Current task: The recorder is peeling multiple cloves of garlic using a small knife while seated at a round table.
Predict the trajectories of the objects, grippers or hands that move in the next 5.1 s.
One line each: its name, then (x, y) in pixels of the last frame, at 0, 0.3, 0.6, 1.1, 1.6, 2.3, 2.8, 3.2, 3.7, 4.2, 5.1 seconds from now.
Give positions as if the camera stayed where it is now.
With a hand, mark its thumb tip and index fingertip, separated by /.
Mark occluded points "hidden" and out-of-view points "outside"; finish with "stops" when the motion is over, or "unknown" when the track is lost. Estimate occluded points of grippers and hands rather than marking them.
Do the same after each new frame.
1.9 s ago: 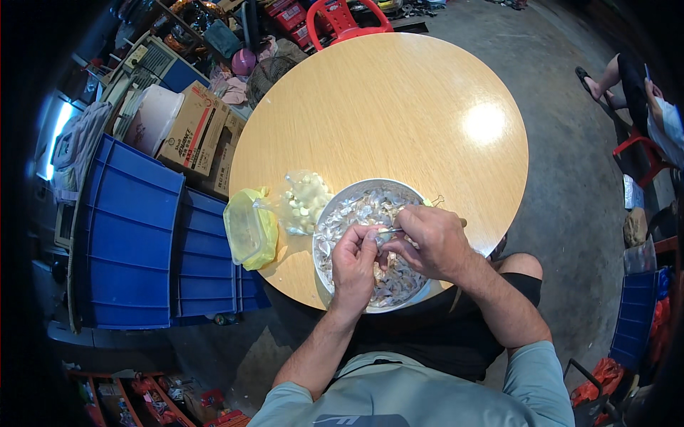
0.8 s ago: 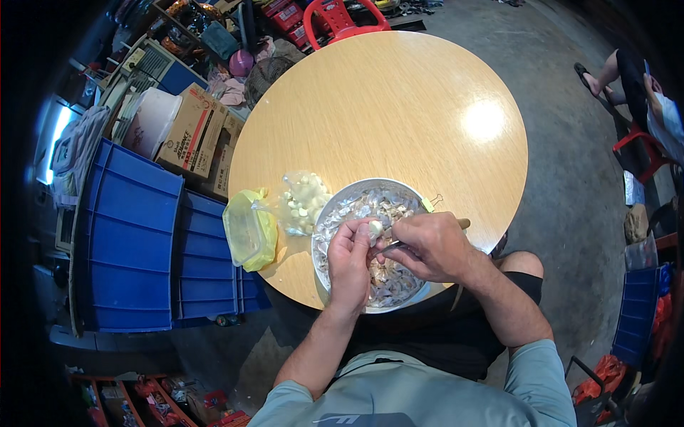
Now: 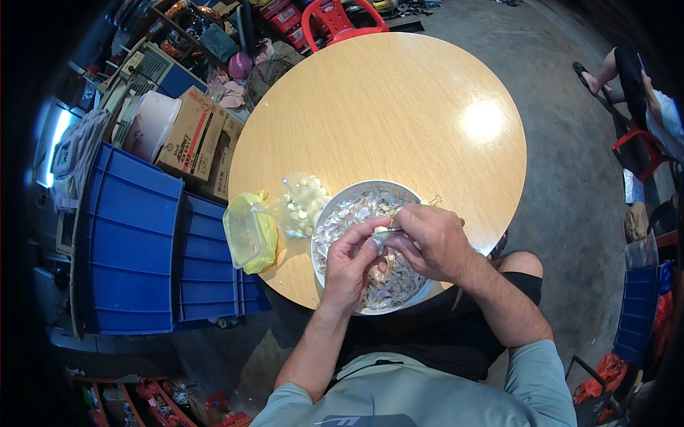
right hand: (392, 241)/(404, 229) (390, 243)/(402, 230) (390, 245)/(403, 231) (392, 252)/(399, 236) (394, 243)/(403, 228) (393, 257)/(402, 242) (390, 246)/(401, 229) (392, 247)/(402, 231) (392, 248)/(403, 233) (393, 247)/(408, 234) (392, 247)/(410, 237)

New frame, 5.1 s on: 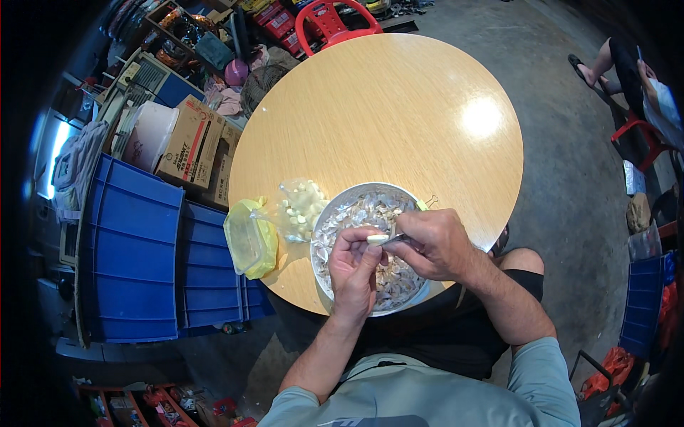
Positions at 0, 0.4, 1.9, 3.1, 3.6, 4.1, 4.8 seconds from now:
right hand: (389, 249)/(406, 238) (389, 262)/(401, 248) (392, 240)/(402, 225) (391, 246)/(405, 235) (391, 243)/(401, 228) (385, 243)/(403, 231) (391, 250)/(403, 236)

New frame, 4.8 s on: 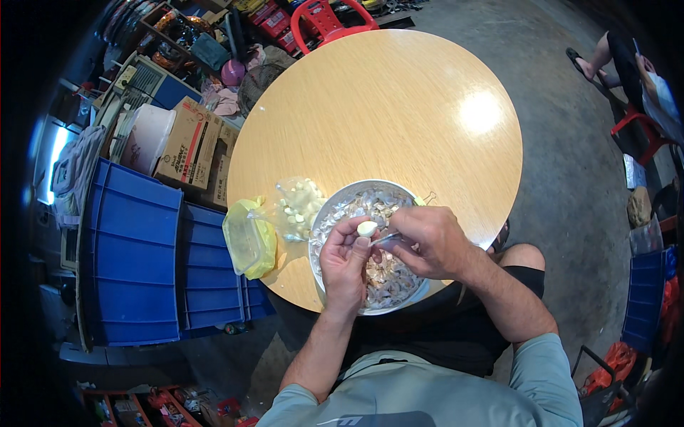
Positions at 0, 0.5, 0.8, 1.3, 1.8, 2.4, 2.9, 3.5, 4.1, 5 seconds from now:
small knife: (389, 237) (391, 228) (394, 227) (395, 233) (392, 224) (394, 227) (394, 229) (395, 224) (395, 232) (395, 233)
left hand: (364, 235)/(363, 219) (371, 241)/(369, 222) (372, 242)/(369, 223) (374, 244)/(369, 226) (372, 241)/(368, 223) (374, 240)/(372, 223) (375, 243)/(373, 225) (373, 241)/(367, 223) (375, 246)/(369, 227) (380, 248)/(373, 230)

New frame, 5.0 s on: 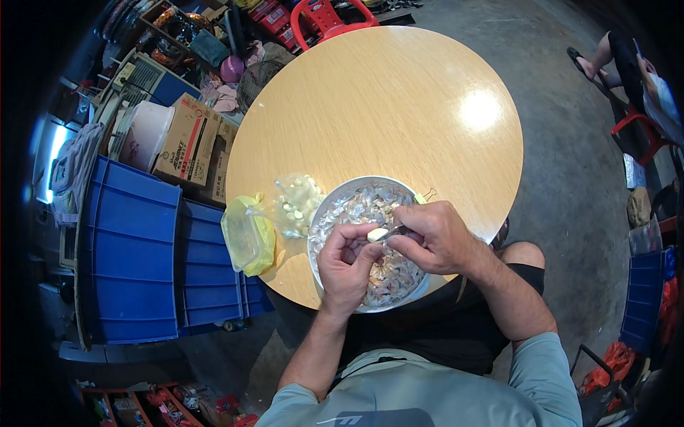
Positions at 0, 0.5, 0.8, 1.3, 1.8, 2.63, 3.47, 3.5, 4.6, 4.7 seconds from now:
garlic clove: (377, 234) (362, 230) (371, 232) (374, 236) (374, 237) (375, 239) (371, 229) (372, 229) (377, 232) (376, 233)
left hand: (380, 245)/(372, 227) (368, 237)/(357, 225) (377, 242)/(365, 226) (375, 247)/(373, 226) (374, 248)/(375, 227) (372, 249)/(376, 228) (365, 237)/(379, 221) (363, 236)/(378, 220) (374, 243)/(375, 223) (373, 241)/(377, 223)
right hand: (390, 242)/(404, 231) (397, 229)/(409, 220) (394, 233)/(403, 220) (385, 246)/(398, 228) (385, 249)/(398, 231) (383, 247)/(395, 229) (390, 240)/(402, 226) (391, 238)/(403, 224) (385, 245)/(396, 229) (387, 247)/(396, 232)

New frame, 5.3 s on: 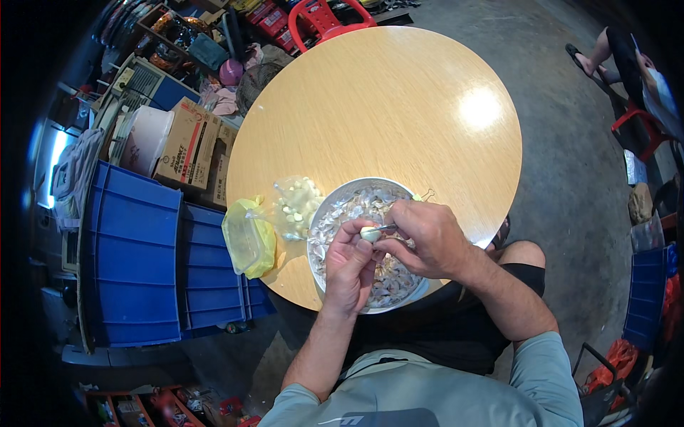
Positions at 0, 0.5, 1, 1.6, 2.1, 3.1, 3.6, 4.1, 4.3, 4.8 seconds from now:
small knife: (389, 226) (392, 227) (394, 225) (392, 230) (392, 231) (391, 236) (393, 220) (390, 225) (389, 227) (397, 212)
right hand: (381, 244)/(396, 228) (384, 240)/(400, 227) (386, 237)/(401, 226) (384, 239)/(401, 227) (384, 241)/(400, 229) (387, 243)/(398, 232) (393, 228)/(408, 221) (384, 238)/(398, 226) (384, 238)/(399, 228) (396, 220)/(408, 215)

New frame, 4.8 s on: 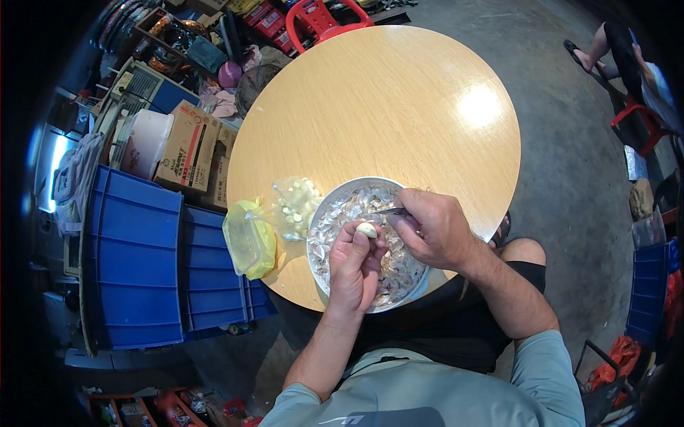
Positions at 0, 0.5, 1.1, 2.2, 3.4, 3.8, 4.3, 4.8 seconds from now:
left hand: (358, 233)/(365, 224) (371, 234)/(367, 217) (368, 235)/(362, 221) (372, 236)/(361, 228) (286, 209)/(283, 201) (388, 217)/(385, 206) (384, 216)/(383, 216) (380, 212)/(382, 208)
right hand: (394, 219)/(406, 214) (394, 226)/(399, 215) (386, 235)/(399, 222) (392, 225)/(409, 219) (405, 212)/(403, 205) stops

